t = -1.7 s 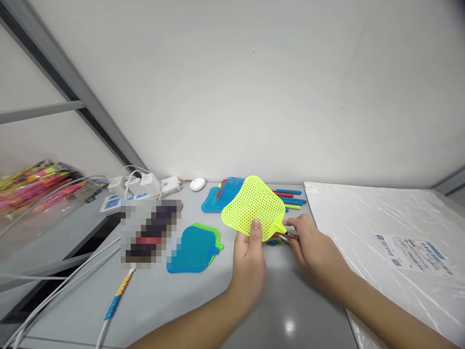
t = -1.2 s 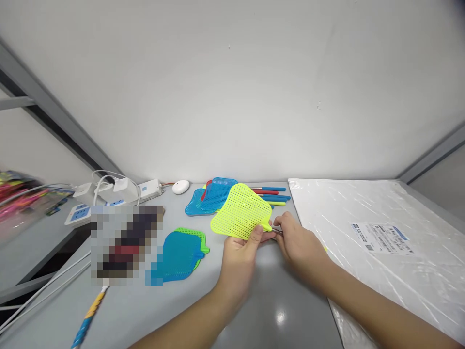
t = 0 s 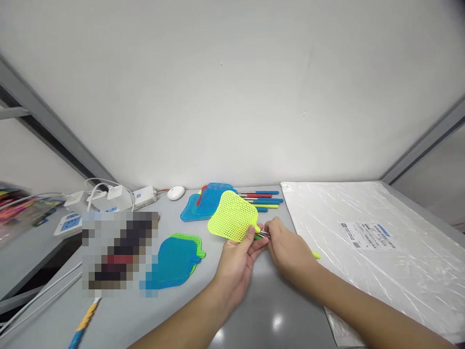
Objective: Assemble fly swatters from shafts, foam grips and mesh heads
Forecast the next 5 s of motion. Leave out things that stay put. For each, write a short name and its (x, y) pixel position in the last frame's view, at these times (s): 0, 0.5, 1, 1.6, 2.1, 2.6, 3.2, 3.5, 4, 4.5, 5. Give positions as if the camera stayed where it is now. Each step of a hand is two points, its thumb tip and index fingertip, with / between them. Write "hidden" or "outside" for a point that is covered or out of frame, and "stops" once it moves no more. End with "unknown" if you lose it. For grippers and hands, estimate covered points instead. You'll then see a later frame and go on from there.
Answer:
yellow mesh swatter head: (232, 216) (233, 216) (234, 217) (218, 205) (214, 203) (215, 198) (208, 207) (209, 209) (218, 206) (209, 202) (212, 204)
telescopic shaft with yellow grip: (287, 243) (287, 244) (289, 244) (272, 240) (266, 236) (269, 233) (268, 232) (269, 233) (279, 249) (263, 237) (265, 245)
left hand: (253, 225)/(257, 223) (253, 226)/(259, 225) (260, 228)/(264, 226) (245, 218)/(245, 215) (235, 214)/(239, 209) (234, 213)/(245, 212) (228, 213)/(242, 210) (230, 214)/(244, 213) (240, 216)/(254, 223) (229, 208)/(242, 211) (231, 211)/(246, 222)
right hand: (270, 235)/(267, 237) (272, 235)/(268, 236) (272, 236)/(267, 234) (268, 243)/(265, 244) (264, 238)/(265, 248) (268, 235)/(265, 232) (273, 234)/(265, 225) (275, 235)/(266, 225) (270, 241)/(267, 257) (262, 244)/(262, 245) (263, 239)/(260, 257)

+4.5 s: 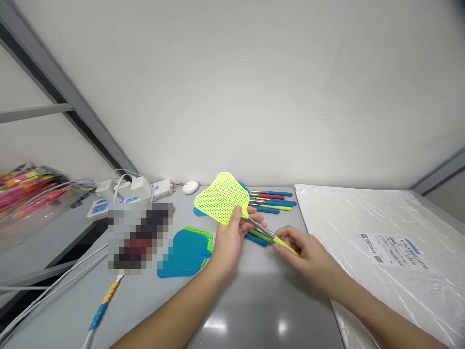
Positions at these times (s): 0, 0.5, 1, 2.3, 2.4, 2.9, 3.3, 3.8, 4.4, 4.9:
yellow mesh swatter head: (223, 198) (226, 200) (231, 199) (235, 212) (234, 213) (217, 196) (161, 170) (194, 188) (8, 163) (98, 192)
telescopic shaft with yellow grip: (275, 238) (277, 247) (281, 247) (290, 245) (290, 245) (282, 236) (264, 224) (288, 235) (238, 218) (278, 221)
left hand: (242, 206)/(255, 210) (244, 209)/(258, 221) (252, 213)/(268, 220) (269, 228)/(277, 225) (267, 227)/(276, 224) (250, 210)/(257, 211) (191, 178)/(200, 184) (253, 212)/(265, 219) (103, 179)/(125, 186) (214, 205)/(233, 207)
right hand: (274, 246)/(273, 247) (275, 241)/(271, 258) (270, 246)/(262, 247) (279, 241)/(279, 247) (278, 241)/(282, 251) (282, 235)/(296, 252) (286, 236)/(299, 253) (282, 235)/(287, 245) (294, 232)/(301, 244) (293, 225)/(299, 232)

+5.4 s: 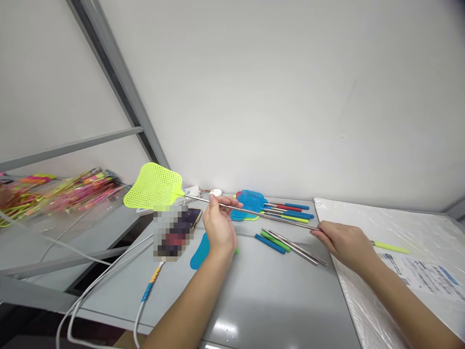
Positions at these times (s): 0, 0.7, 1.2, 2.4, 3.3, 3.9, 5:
yellow mesh swatter head: (154, 187) (103, 173) (91, 174) (115, 183) (118, 201) (141, 203) (189, 213)
telescopic shaft with yellow grip: (294, 223) (252, 216) (242, 210) (233, 211) (243, 221) (250, 225) (288, 221)
left hand: (213, 195)/(229, 204) (222, 204)/(239, 213) (201, 194)/(218, 204) (253, 200)/(253, 220) (231, 204)/(237, 224) (249, 208)/(251, 232) (226, 203)/(237, 218)
right hand: (314, 231)/(328, 240) (307, 236)/(318, 242) (316, 230)/(330, 239) (326, 225)/(339, 238) (321, 224)/(335, 241) (308, 230)/(323, 243) (334, 222)/(351, 234)

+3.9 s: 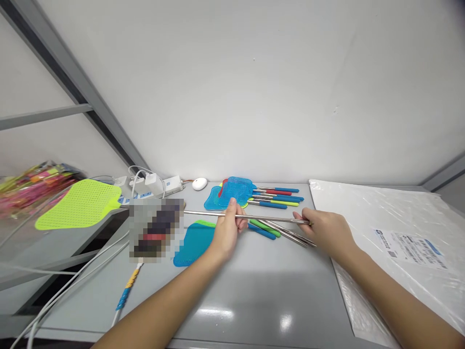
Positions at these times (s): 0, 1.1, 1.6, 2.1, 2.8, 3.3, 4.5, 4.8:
yellow mesh swatter head: (81, 205) (161, 209) (186, 187) (196, 191) (214, 198) (217, 200) (233, 188) (236, 186)
telescopic shaft with yellow grip: (236, 216) (277, 208) (298, 199) (300, 221) (280, 217) (271, 225) (268, 191) (274, 191)
left hand: (234, 198)/(237, 223) (206, 194)/(220, 210) (191, 187)/(198, 187) unknown
right hand: (297, 215)/(312, 227) (322, 204)/(339, 215) (334, 198)/(354, 211) (304, 215)/(318, 226) (286, 225)/(291, 230) (280, 231)/(289, 245) (276, 189)/(276, 193) (285, 198)/(281, 200)

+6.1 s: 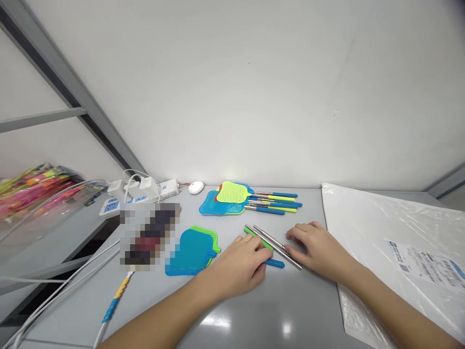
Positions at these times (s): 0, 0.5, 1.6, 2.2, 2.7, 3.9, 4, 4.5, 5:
blue foam grip: (272, 263) (271, 259) (246, 281) (234, 257) (236, 256) (231, 254) (234, 265) (233, 284) (228, 269)
bare metal shaft: (280, 242) (282, 236) (276, 238) (248, 238) (244, 233) (230, 245) (237, 255) (248, 270) (238, 255)
left hand: (263, 265)/(270, 265) (269, 268)/(273, 263) (262, 233)/(266, 252) (240, 219)/(246, 239) (240, 217)/(242, 235) (239, 220)/(240, 229) (253, 229)/(257, 238) (276, 260)/(269, 266) (244, 215)/(246, 239)
right hand: (289, 247)/(291, 246) (296, 241)/(298, 246) (292, 248)/(281, 243) (287, 263)/(275, 260) (286, 265)/(268, 264) (282, 273)/(264, 270) (281, 273)/(263, 270) (280, 276)/(265, 271) (285, 256)/(274, 249)

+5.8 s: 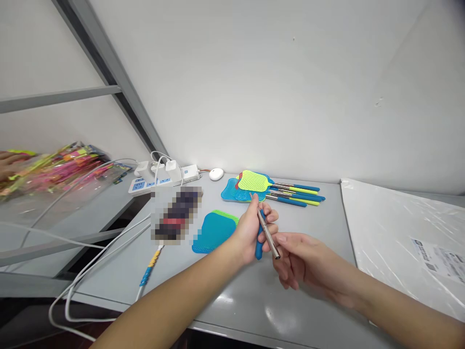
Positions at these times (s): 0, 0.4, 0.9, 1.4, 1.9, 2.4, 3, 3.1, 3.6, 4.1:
blue foam grip: (259, 235) (269, 243) (281, 236) (286, 235) (292, 238) (292, 233) (288, 234) (288, 233) (277, 236) (280, 231)
bare metal shaft: (266, 229) (302, 217) (326, 211) (324, 215) (322, 215) (330, 214) (336, 219) (334, 218) (325, 234) (319, 219)
left hand: (259, 192)/(267, 212) (279, 217)/(283, 222) (294, 233)/(299, 243) (300, 238)/(303, 219) (301, 240)/(299, 243) (295, 239)/(298, 236) (296, 235)/(299, 240) (296, 235)/(299, 240) (268, 200)/(280, 209) (283, 214)/(283, 214)
right hand: (277, 234)/(272, 257) (295, 221)/(294, 232) (318, 217)/(317, 219) (320, 214)/(317, 220) (319, 219)/(316, 223) (314, 223)/(308, 224) (306, 228)/(296, 225) (316, 218)/(299, 219) (309, 228)/(297, 232) (312, 216)/(300, 222)

